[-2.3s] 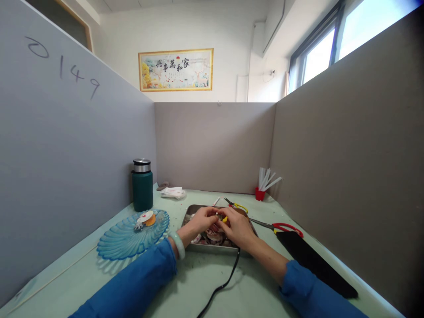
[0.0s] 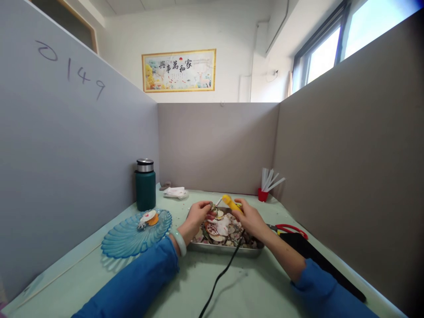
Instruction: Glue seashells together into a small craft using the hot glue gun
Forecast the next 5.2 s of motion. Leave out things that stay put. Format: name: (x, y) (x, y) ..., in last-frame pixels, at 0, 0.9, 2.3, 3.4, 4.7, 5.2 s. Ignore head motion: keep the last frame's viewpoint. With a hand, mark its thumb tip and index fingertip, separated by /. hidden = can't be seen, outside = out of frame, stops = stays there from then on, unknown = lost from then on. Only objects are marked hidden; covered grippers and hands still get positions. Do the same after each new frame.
right hand: (233, 210)/(233, 202) (226, 218)/(227, 216) (228, 216)/(229, 222) stops

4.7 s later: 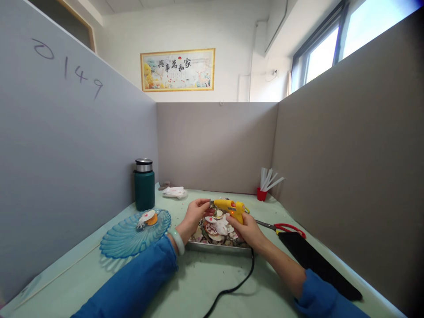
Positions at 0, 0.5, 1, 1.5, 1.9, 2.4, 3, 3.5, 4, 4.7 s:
yellow hot glue gun: (231, 208) (231, 209) (231, 208) (231, 209) (234, 206) (229, 216) (223, 223) stops
small seashell craft piece: (211, 204) (211, 204) (211, 204) (211, 204) (213, 204) (213, 205) (216, 206) (219, 208) stops
left hand: (212, 203)/(211, 201) (213, 203)/(211, 202) (212, 202)/(211, 201) (211, 203)/(210, 201) (212, 203)/(211, 202) (214, 203)/(211, 202) (217, 205)/(215, 203) (219, 207)/(218, 206) (216, 207)/(216, 208) (216, 208)/(218, 209)
right hand: (227, 216)/(231, 224) (227, 216)/(230, 223) (227, 217)/(230, 221) (227, 217)/(229, 221) (229, 213)/(231, 220) (230, 223)/(234, 215) (220, 210)/(220, 207) (220, 214)/(220, 208) stops

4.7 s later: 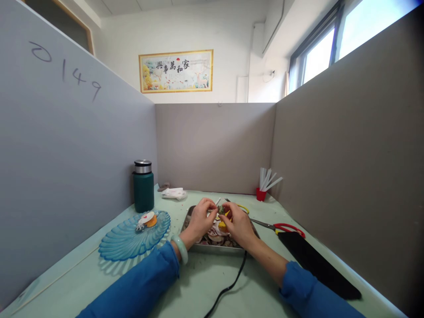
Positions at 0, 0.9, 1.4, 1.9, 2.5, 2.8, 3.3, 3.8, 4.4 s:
left hand: (216, 209)/(218, 211) (222, 209)/(219, 211) (222, 210)/(220, 212) (222, 211)/(224, 215) stops
right hand: (223, 215)/(223, 208) (223, 216)/(222, 208) (223, 213)/(222, 211) (225, 213)/(223, 214) (224, 215)/(221, 217) (224, 214)/(221, 216) (225, 214)/(222, 215) (225, 215)/(221, 217) (224, 216)/(220, 219)

